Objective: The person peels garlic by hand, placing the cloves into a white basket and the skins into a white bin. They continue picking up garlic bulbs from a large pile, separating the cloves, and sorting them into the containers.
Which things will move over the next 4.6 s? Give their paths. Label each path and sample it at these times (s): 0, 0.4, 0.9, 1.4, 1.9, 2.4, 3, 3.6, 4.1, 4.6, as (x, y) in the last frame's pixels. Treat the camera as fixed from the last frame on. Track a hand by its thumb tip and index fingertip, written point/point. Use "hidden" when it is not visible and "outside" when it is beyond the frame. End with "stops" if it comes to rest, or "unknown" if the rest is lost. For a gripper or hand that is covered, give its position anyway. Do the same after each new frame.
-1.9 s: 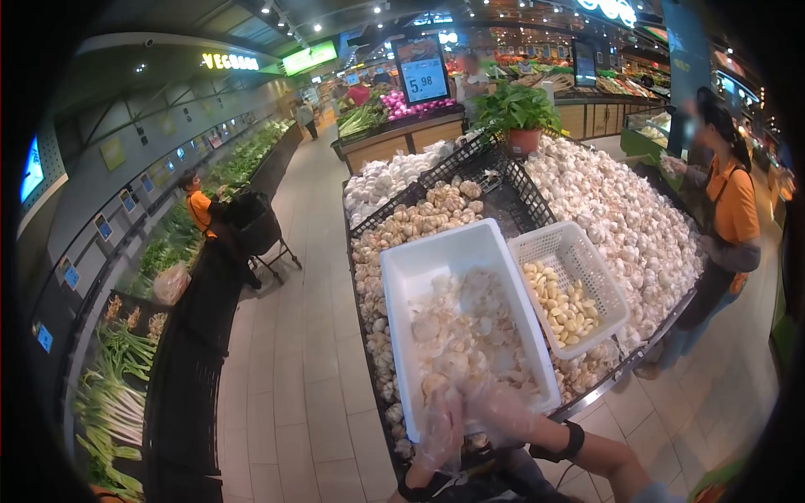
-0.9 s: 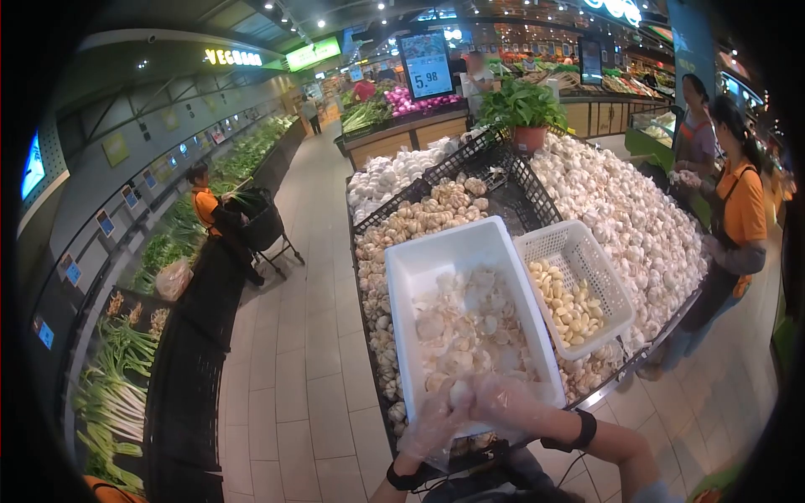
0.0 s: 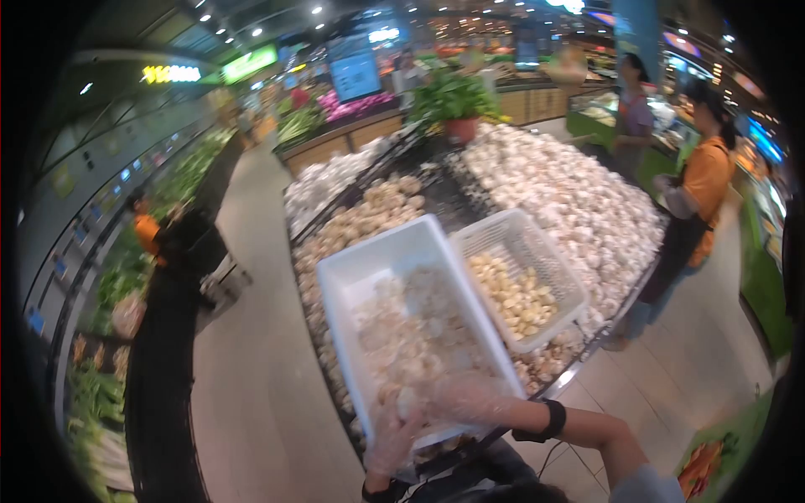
garlic bulb: (406, 402) (411, 406) (404, 410) (402, 411) (400, 412) (404, 412) (392, 414) (403, 413) (395, 415) (447, 424)
left hand: (422, 409)/(405, 391) (427, 408)/(413, 394) (413, 408)/(412, 399) (393, 412)/(395, 399) (395, 404)/(399, 393) (400, 403)/(400, 389) (413, 425)/(404, 404) (415, 419)/(412, 409) (420, 412)/(410, 404) (472, 440)/(469, 433)
right hand: (431, 405)/(428, 392) (423, 406)/(421, 404) (422, 413)/(407, 387) (440, 381)/(429, 377) (444, 387)/(431, 369) (443, 408)/(426, 364) (437, 394)/(426, 372) (429, 406)/(417, 386) (445, 405)/(437, 392) (446, 392)/(447, 386)

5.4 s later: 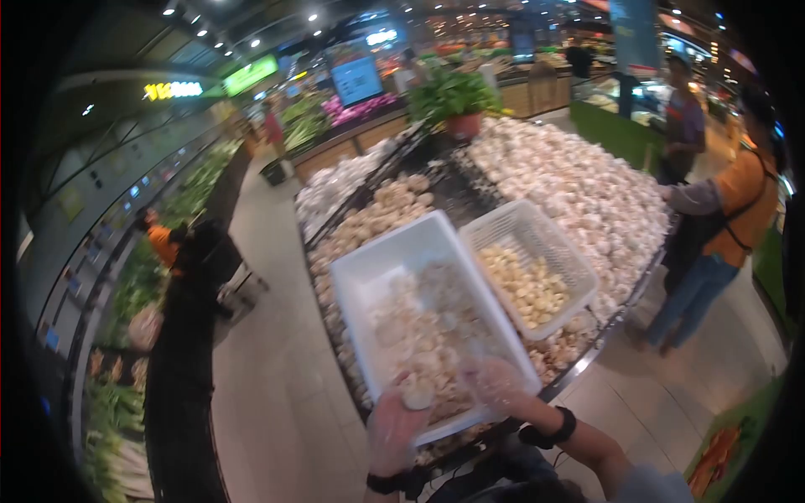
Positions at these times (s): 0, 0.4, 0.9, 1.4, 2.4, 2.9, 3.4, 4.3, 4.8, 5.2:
garlic bulb: (416, 394) (421, 394) (425, 406) (424, 422) (419, 400) (423, 388) (425, 401) (430, 399) (433, 391) (428, 390)
left hand: (434, 405)/(420, 383) (419, 398)/(421, 380) (432, 404)/(434, 391) (410, 415)/(421, 393) (422, 402)/(416, 383) (426, 392)/(427, 383) (431, 413)/(426, 397) (426, 415)/(426, 390) (427, 394)/(435, 383) (436, 401)/(427, 384)
right hand: (463, 379)/(460, 374) (437, 402)/(441, 392) (442, 414)/(439, 402) (437, 412)/(439, 411) (435, 415)/(425, 387) (433, 404)/(426, 378) (446, 421)/(444, 408) (436, 410)/(441, 394) (430, 391)/(427, 379) (436, 400)/(438, 377)

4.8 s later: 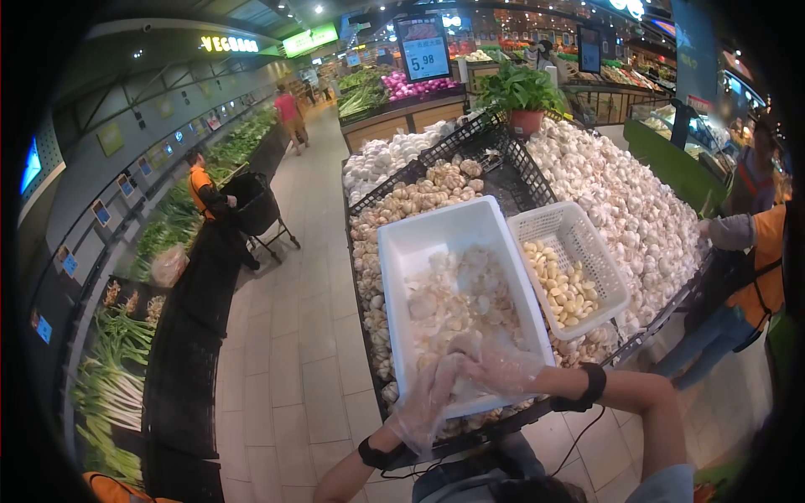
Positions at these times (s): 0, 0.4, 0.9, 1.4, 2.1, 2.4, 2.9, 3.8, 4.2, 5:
garlic bulb: (460, 367) (454, 366) (447, 360) (448, 340) (471, 346) (475, 356) (466, 352) (477, 372) (443, 356) (459, 368)
left hand: (456, 369)/(462, 360) (460, 379)/(453, 360) (446, 372)/(446, 353) (451, 355)/(452, 344) (464, 360)/(469, 362) (467, 350)/(471, 344) (450, 349)/(453, 337) (465, 365)/(477, 367) (435, 354)/(445, 344) (456, 384)/(460, 372)
right hand: (458, 367)/(455, 355) (461, 377)/(467, 356) (451, 379)/(456, 357) (454, 362)/(455, 334) (466, 377)/(472, 368) (467, 363)/(470, 350) (478, 368)/(470, 349) (475, 361)/(482, 349) (480, 341)/(470, 338) (474, 386)/(461, 371)

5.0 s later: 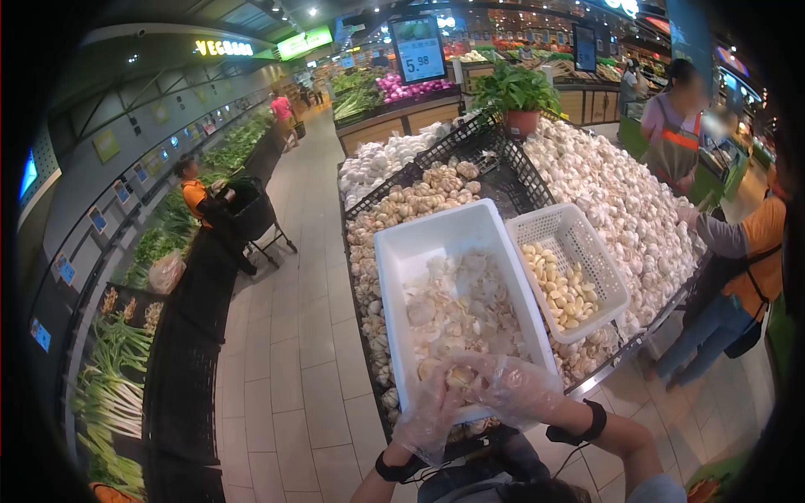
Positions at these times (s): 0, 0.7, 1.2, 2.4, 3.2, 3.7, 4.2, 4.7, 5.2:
garlic bulb: (459, 375) (469, 385) (433, 373) (461, 383) (462, 389) (453, 389) (460, 380) (430, 372) (445, 363)
left hand: (457, 391)/(460, 379) (460, 376)/(470, 377) (417, 364)/(444, 362) (461, 382)/(456, 363) (463, 388)/(461, 370) (451, 390)/(445, 373) (459, 388)/(458, 386) (424, 369)/(442, 372) (447, 365)/(452, 350)
right hand: (475, 393)/(461, 378) (470, 388)/(459, 369) (498, 345)/(491, 336) (457, 394)/(454, 379) (462, 392)/(461, 381) (464, 387)/(461, 377) (467, 382)/(473, 376) (491, 342)/(489, 328) (455, 377)/(454, 356)

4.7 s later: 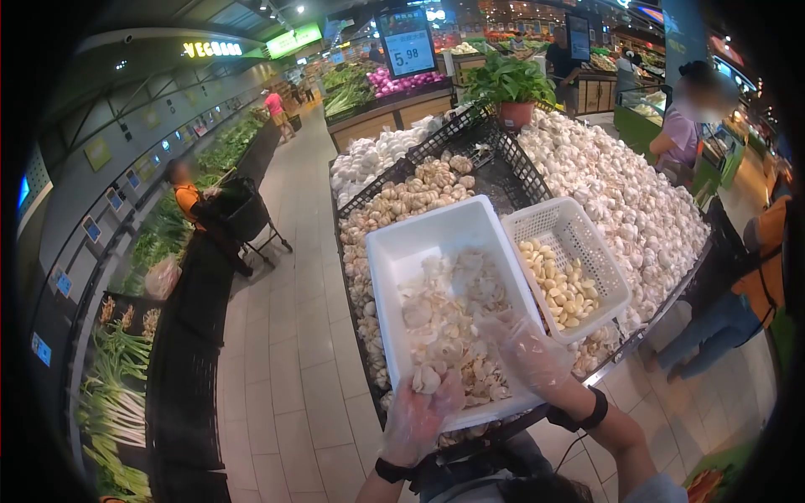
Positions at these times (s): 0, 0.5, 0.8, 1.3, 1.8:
garlic bulb: (426, 380) (442, 370) (443, 373) stops
left hand: (420, 378)/(439, 379) (444, 372)/(448, 356) (443, 374)/(449, 362) (447, 376)/(449, 366) (436, 384)/(446, 367)
right hand: (489, 347)/(486, 333) (452, 384)/(451, 362) (464, 387)/(452, 363) (469, 373)/(471, 369) (503, 339)/(500, 335)

